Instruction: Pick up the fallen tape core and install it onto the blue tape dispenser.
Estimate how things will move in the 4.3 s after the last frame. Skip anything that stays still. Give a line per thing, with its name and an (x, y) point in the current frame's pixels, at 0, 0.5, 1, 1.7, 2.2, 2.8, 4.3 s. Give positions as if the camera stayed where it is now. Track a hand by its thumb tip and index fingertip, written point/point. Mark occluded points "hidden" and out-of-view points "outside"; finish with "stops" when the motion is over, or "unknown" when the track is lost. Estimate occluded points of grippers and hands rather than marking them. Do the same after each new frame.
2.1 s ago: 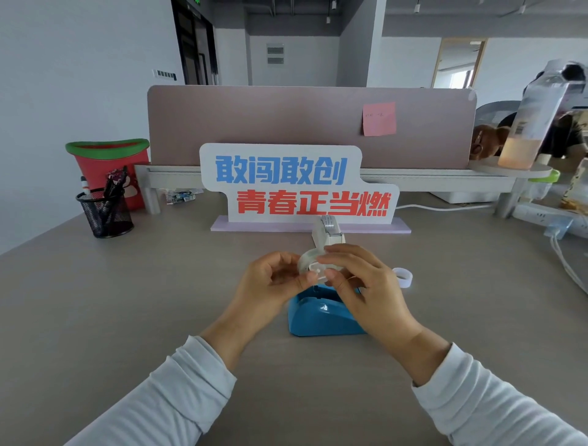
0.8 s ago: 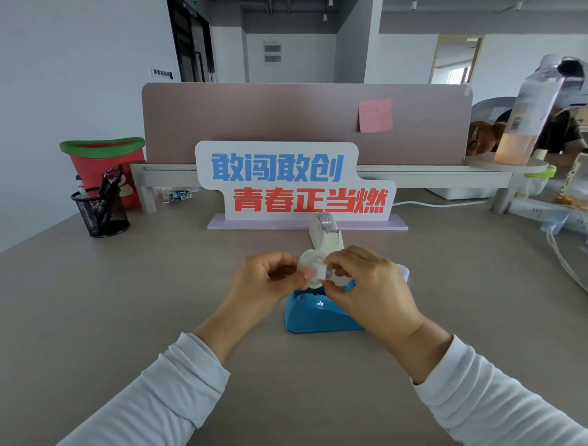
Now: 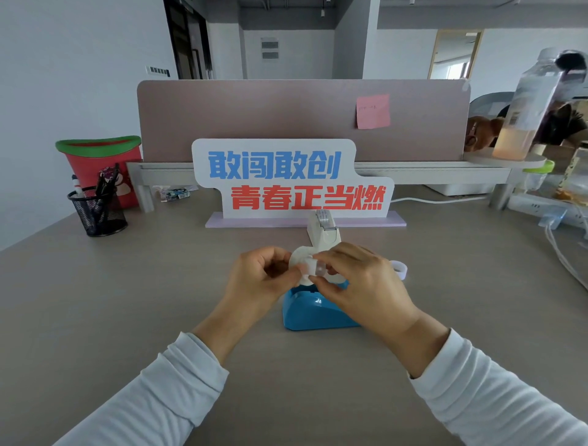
left hand: (309, 267)/(305, 264) (309, 267)/(310, 257) (306, 267)/(311, 258) (305, 261)/(313, 252) (312, 274)/(313, 257) (314, 275)/(317, 253) (304, 280)/(305, 256)
right hand: (314, 271)/(316, 263) (318, 264)/(318, 255) (321, 265)/(315, 256) (317, 270)/(312, 258) (313, 273)/(310, 247) (315, 272)/(312, 253) (326, 260)/(325, 253)

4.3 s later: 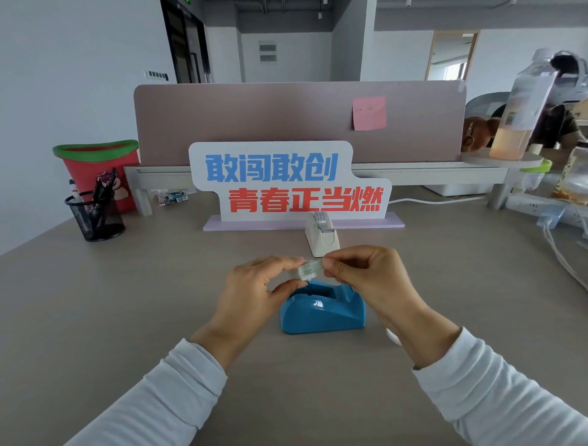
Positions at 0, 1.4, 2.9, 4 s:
clear tape roll: (310, 269) (304, 262) (310, 267) (311, 283)
small white plastic tape core: (311, 275) hidden hidden (311, 290)
left hand: (301, 283)/(302, 259) (299, 275)/(297, 253) (296, 272)/(303, 254) (304, 286)/(314, 268)
right hand: (323, 262)/(322, 256) (315, 267)/(314, 251) (321, 268)/(334, 258) (328, 285)/(336, 270)

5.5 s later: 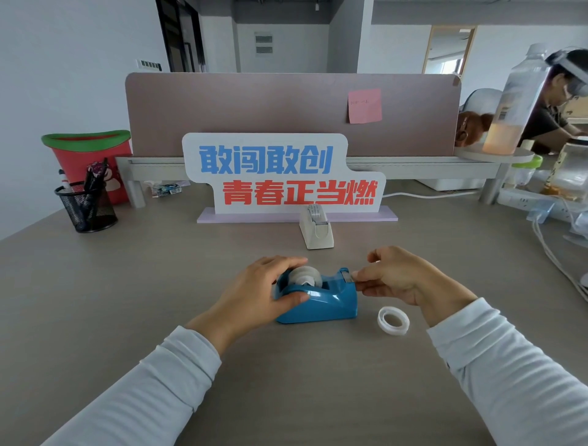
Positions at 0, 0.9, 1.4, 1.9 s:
clear tape roll: (304, 278) (302, 275) (276, 229) (280, 209)
blue tape dispenser: (317, 299) (314, 298) (273, 247) (276, 222)
left hand: (310, 295)/(310, 256) (300, 302)/(297, 253) (241, 260)/(236, 250) (244, 248)/(243, 238)
right hand: (349, 277)/(358, 260) (337, 303)/(327, 275) (265, 261)/(291, 241) (265, 237)/(291, 215)

